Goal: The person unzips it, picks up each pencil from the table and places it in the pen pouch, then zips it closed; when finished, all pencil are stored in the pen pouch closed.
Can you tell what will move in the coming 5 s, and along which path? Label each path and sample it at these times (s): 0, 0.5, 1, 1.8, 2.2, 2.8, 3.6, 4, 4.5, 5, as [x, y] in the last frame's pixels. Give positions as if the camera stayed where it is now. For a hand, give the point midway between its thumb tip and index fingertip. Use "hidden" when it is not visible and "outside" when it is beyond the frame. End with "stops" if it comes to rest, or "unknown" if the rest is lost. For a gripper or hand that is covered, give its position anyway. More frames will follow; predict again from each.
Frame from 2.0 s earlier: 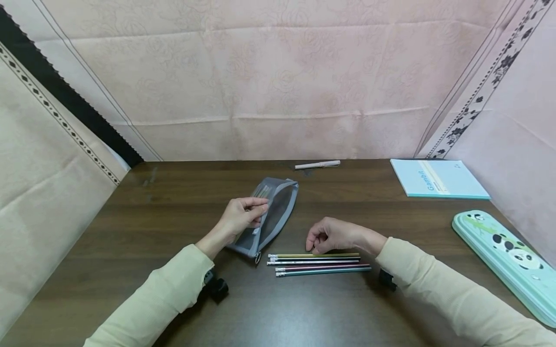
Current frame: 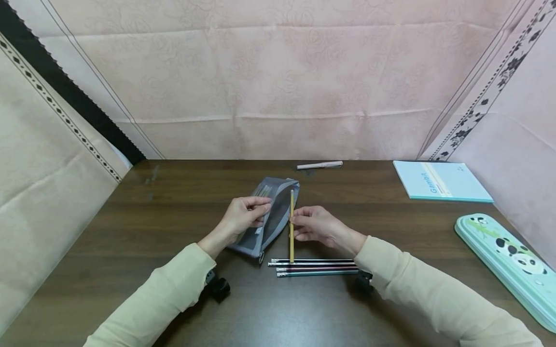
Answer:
yellow pencil: [292, 226] [277, 219] hidden hidden hidden hidden hidden hidden hidden hidden
black striped pencil: [316, 260] [316, 260] [316, 260] [316, 260] [316, 260] [316, 260] [316, 258] [317, 247] [314, 212] [294, 230]
right hand: [288, 219] [276, 213] [282, 216] [312, 248] [311, 254] [311, 257] [313, 258] [313, 247] [310, 210] [291, 223]

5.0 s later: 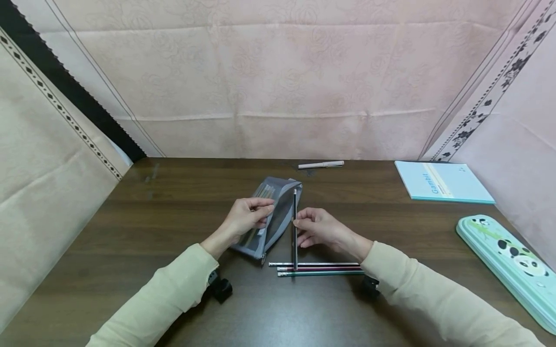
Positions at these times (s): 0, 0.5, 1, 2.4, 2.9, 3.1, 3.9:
black striped pencil: [295, 229] [284, 224] hidden hidden hidden hidden hidden
silver and black pencil: [315, 264] [315, 264] [315, 264] [315, 263] [313, 260] [313, 262] [316, 246]
right hand: [292, 222] [282, 216] [279, 217] [316, 260] [315, 260] [315, 260] [318, 248]

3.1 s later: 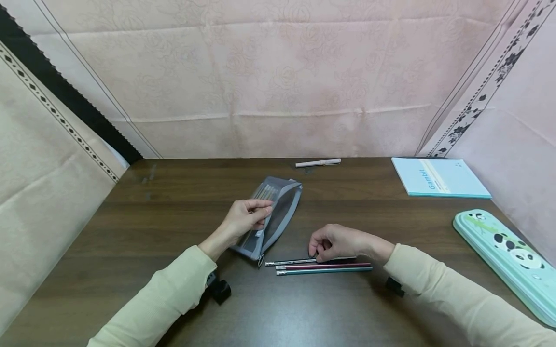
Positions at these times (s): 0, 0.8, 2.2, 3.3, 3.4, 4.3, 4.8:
silver and black pencil: [311, 260] [314, 245] [280, 222] hidden hidden hidden hidden
right hand: [313, 259] [315, 246] [277, 218] [309, 247] [309, 252] [310, 264] [308, 262]

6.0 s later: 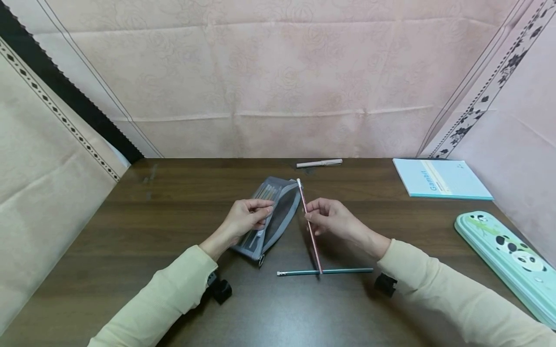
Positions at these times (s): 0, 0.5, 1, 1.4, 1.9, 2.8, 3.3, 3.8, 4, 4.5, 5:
red pencil: [309, 226] [295, 232] [283, 223] [279, 222] hidden hidden hidden hidden hidden hidden hidden
teal pencil: [325, 272] [325, 272] [325, 272] [325, 272] [325, 272] [325, 272] [325, 273] [323, 273] [322, 273] [321, 244] [301, 231]
right hand: [304, 216] [292, 220] [281, 212] [279, 212] [285, 215] [318, 268] [318, 275] [318, 276] [318, 275] [315, 244] [294, 224]

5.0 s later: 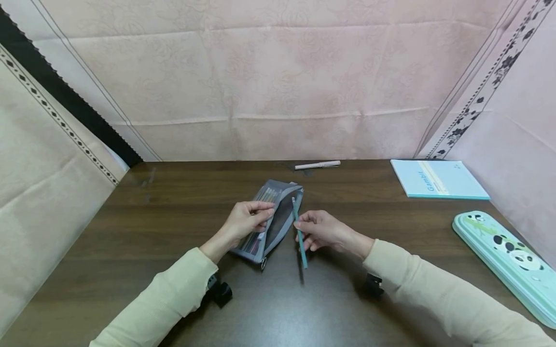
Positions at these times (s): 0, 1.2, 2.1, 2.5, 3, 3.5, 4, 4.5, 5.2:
gray mesh pen pouch: [269, 222] [269, 221] [276, 225] [294, 217] [303, 214] [308, 210] [315, 210] [316, 211] [309, 207]
left hand: [272, 210] [271, 209] [282, 223] [257, 235] [260, 235] [261, 222] [268, 220] [271, 219] [263, 217]
right hand: [293, 225] [285, 209] [312, 201] [336, 205] [343, 208] [351, 211] [290, 237] [281, 236] [326, 225]

